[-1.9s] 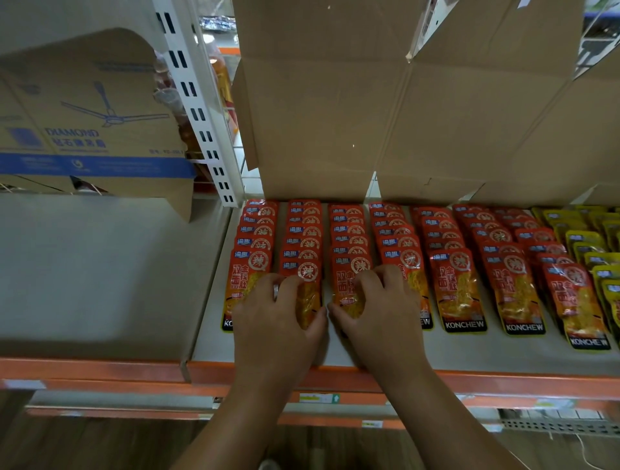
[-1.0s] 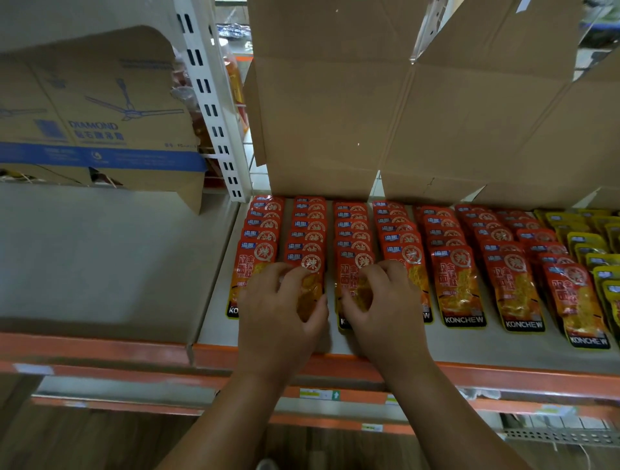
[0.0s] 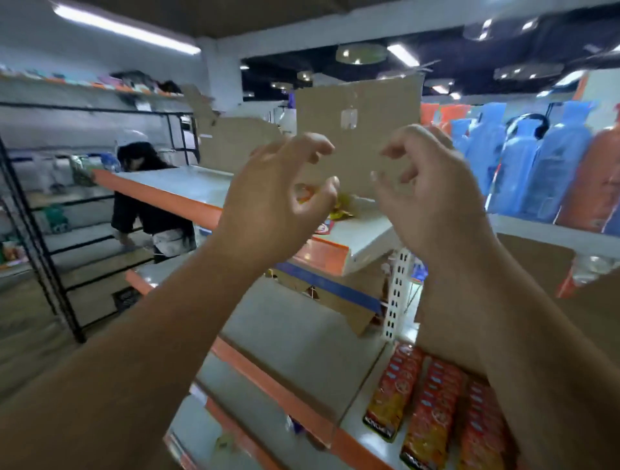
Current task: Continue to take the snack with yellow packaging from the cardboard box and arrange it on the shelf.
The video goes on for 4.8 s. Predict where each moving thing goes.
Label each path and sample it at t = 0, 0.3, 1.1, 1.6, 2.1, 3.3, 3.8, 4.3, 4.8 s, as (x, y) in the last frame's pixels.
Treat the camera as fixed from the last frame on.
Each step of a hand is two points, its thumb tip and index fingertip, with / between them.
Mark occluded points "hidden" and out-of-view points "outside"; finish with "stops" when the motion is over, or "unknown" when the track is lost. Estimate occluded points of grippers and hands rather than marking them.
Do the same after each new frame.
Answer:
red snack packet: hidden hidden (287, 175) (306, 182) (301, 196) (279, 197) (280, 193) (291, 164) (291, 140)
red snack packet: hidden (297, 199) (297, 199) (297, 199) (291, 193) (304, 188) (308, 182) (297, 151) (295, 135)
left hand: (331, 179)/(330, 152) (253, 169)/(256, 163) (271, 175)/(274, 176) (295, 186)/(298, 188) (289, 186)/(300, 191) (283, 195)/(294, 188) (277, 195)/(298, 186) (280, 170)/(294, 159) (265, 150)/(298, 135)
right hand: (374, 176)/(380, 157) (286, 143)/(293, 133) (293, 152)/(299, 154) (312, 178)/(324, 183) (293, 201)/(300, 193) (306, 200)/(317, 188) (313, 192)/(320, 181) (305, 160)/(313, 150) (307, 154)/(314, 144)

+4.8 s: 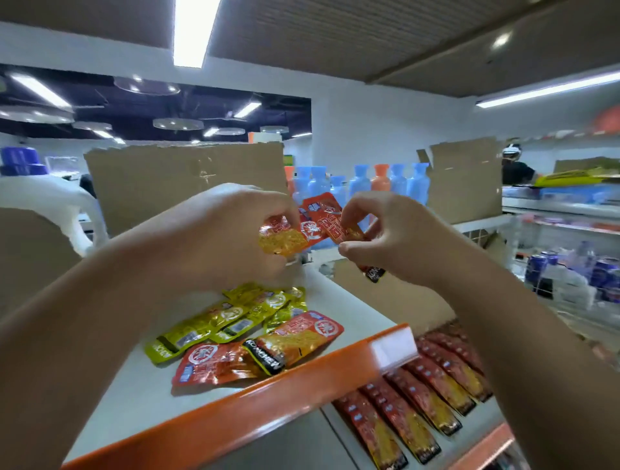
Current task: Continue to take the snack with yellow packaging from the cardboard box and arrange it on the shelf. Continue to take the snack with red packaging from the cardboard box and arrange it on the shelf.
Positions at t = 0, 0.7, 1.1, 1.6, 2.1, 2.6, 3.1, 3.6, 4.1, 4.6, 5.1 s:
red snack packet: (289, 235) (574, 279) (523, 306) (463, 339) (449, 402) (441, 410) (437, 410) (436, 407) (432, 406) (425, 401) (423, 402)
red snack packet: (339, 229) outside (603, 290) (524, 314) (501, 360) (494, 370) (489, 374) (482, 375) stops
left hand: (296, 262)/(301, 227) outside/(618, 270) (566, 322)/(549, 292) (501, 340)/(479, 317) (491, 392)/(462, 370) (483, 390)/(454, 381) (480, 391)/(453, 382) (484, 391)/(463, 381) (487, 393)/(468, 384) stops
right hand: (338, 247)/(343, 233) outside (606, 315)/(610, 299) (529, 332)/(527, 320) (510, 375)/(500, 365) (505, 387)/(499, 377) (500, 392)/(496, 378) (487, 391)/(484, 377) (483, 387)/(476, 372) stops

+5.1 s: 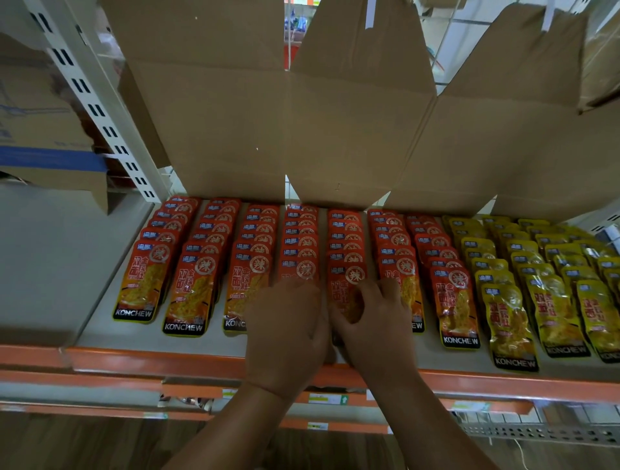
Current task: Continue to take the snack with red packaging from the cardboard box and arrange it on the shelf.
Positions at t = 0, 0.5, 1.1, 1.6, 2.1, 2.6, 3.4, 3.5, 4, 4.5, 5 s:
red snack packet: (298, 273) (299, 299) stops
left hand: (320, 315)/(310, 290) (314, 305)/(304, 283) outside unknown
right hand: (330, 305)/(351, 283) (336, 306)/(348, 282) (110, 238)/(104, 154) unknown

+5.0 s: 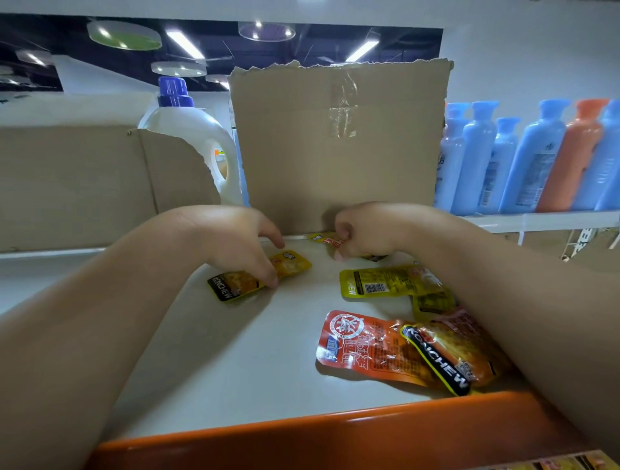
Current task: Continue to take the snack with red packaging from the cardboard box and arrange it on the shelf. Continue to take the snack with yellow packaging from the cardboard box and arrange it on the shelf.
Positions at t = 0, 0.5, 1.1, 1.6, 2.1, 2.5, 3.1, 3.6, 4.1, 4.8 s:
yellow snack packet: (259, 275) (292, 231) (498, 237) hidden outside outside outside outside outside outside
yellow snack packet: (344, 244) (375, 218) (575, 223) hidden hidden outside outside outside outside outside
left hand: (280, 282)/(286, 243) (300, 241)/(309, 211) (525, 284)/(513, 214) unknown
right hand: (331, 258)/(344, 239) (370, 225)/(366, 211) (562, 250)/(592, 234) unknown

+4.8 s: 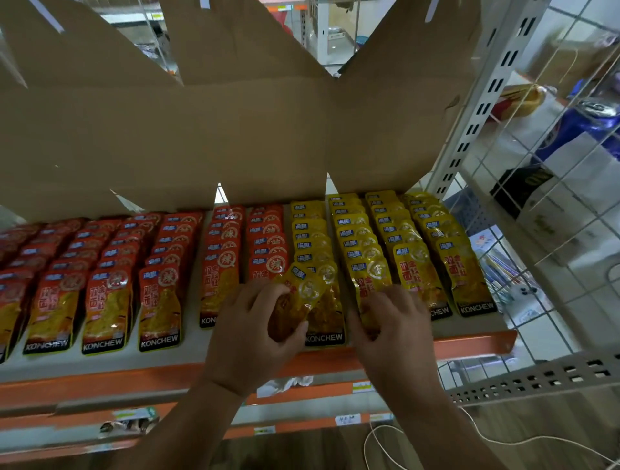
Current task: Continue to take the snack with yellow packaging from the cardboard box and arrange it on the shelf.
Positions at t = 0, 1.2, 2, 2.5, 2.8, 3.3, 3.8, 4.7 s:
yellow snack packet: (295, 300) (383, 279) (423, 287) (422, 286) (423, 287) (426, 297) (426, 297) hidden
yellow snack packet: (371, 286) (373, 300) (373, 300) (373, 300) (373, 300) (373, 300) (373, 300) hidden
left hand: (306, 322)/(286, 295) (305, 332)/(294, 290) (307, 332)/(293, 292) (306, 331)/(293, 293) (304, 328)/(291, 291) (300, 329)/(293, 296) outside unknown
right hand: (353, 311)/(364, 313) (368, 304)/(411, 272) (409, 311)/(445, 290) (408, 313)/(445, 289) (410, 311)/(443, 289) (360, 326)/(381, 300) (64, 420)/(113, 357) unknown

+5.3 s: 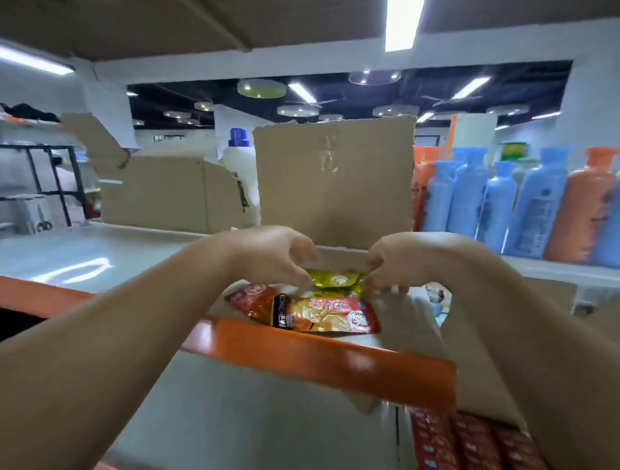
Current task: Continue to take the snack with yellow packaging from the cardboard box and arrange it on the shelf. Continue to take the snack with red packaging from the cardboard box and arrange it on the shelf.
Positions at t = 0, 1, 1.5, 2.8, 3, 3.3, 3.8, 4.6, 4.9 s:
yellow snack packet: (331, 279) (258, 244) (258, 260) (403, 255) outside hidden hidden outside outside
yellow snack packet: (349, 290) (326, 253) (332, 266) (499, 245) outside hidden hidden outside outside
left hand: (314, 281)/(319, 259) (249, 221)/(250, 232) (272, 268)/(287, 246) (412, 276)/(402, 253) outside unknown
right hand: (364, 287)/(378, 286) (316, 242)/(309, 246) (315, 274)/(322, 254) (482, 261)/(512, 243) outside unknown

